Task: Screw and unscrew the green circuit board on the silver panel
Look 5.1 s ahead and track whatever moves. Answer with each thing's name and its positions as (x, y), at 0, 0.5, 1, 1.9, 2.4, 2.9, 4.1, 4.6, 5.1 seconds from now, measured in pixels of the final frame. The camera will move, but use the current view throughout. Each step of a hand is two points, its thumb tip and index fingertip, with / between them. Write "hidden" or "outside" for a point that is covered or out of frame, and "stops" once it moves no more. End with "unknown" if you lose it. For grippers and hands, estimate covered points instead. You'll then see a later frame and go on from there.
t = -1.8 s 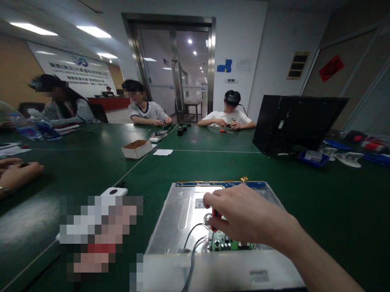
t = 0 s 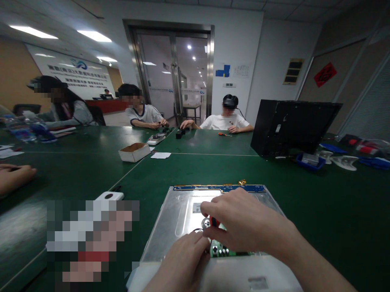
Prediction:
red and black screwdriver: (214, 223) (213, 225) (212, 224) (211, 227) (213, 224) (212, 223) (215, 224) (213, 228) (210, 232)
right hand: (209, 230)/(211, 225) (207, 235)/(210, 226) (205, 232)/(208, 224) (212, 234)/(208, 227) (211, 234)/(209, 224) (199, 235)/(207, 223) (206, 233)/(208, 224) (204, 241)/(209, 229) (207, 245)/(207, 233)

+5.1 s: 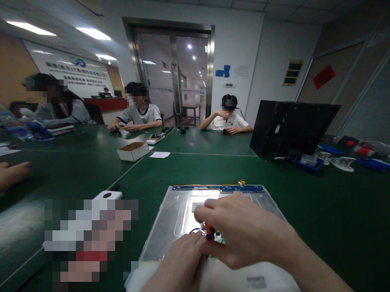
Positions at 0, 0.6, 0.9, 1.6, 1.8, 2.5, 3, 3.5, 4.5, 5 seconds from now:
right hand: (206, 245)/(207, 232) (204, 241)/(206, 230) (206, 234)/(207, 229) (205, 235)/(209, 230) (210, 239)/(205, 230) (206, 244)/(208, 233) (212, 245)/(206, 236) (211, 244)/(207, 234) (211, 234)/(207, 228) (211, 236)/(204, 227)

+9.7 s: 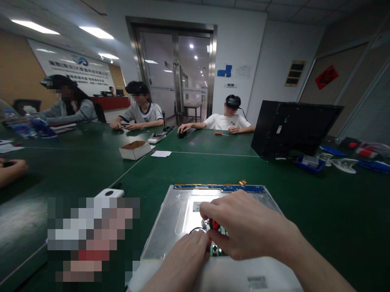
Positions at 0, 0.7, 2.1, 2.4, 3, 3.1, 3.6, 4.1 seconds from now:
right hand: (213, 235)/(211, 227) (217, 232)/(212, 227) (211, 230)/(210, 224) (212, 230)/(210, 224) (207, 236)/(206, 225) (208, 233)/(205, 225) (209, 243)/(205, 231) (210, 235)/(203, 226)

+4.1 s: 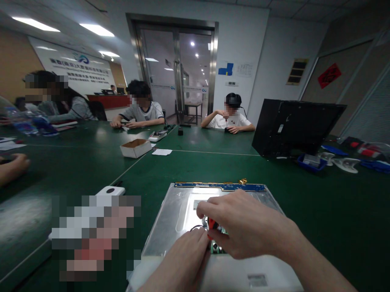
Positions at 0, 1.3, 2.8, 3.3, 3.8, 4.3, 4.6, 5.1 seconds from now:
red and black screwdriver: (212, 225) (214, 221) (215, 220) (215, 219) (214, 217) (213, 223) (214, 221) (213, 218)
right hand: (211, 233)/(204, 224) (211, 227)/(209, 224) (216, 229)/(204, 222) (216, 223)/(209, 220) (210, 225)/(209, 220) (216, 234)/(206, 225) (216, 231)/(208, 224) (213, 228)/(209, 223)

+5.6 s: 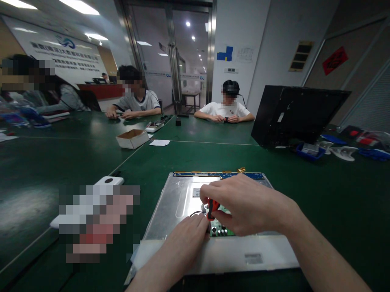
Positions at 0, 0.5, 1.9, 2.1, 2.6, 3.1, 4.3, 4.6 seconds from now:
right hand: (215, 214)/(208, 210) (214, 212)/(210, 209) (217, 217)/(207, 212) (219, 220)/(206, 214) (221, 221)/(209, 214) (216, 216)/(212, 211) (209, 210)/(205, 206) (208, 213)/(212, 208)

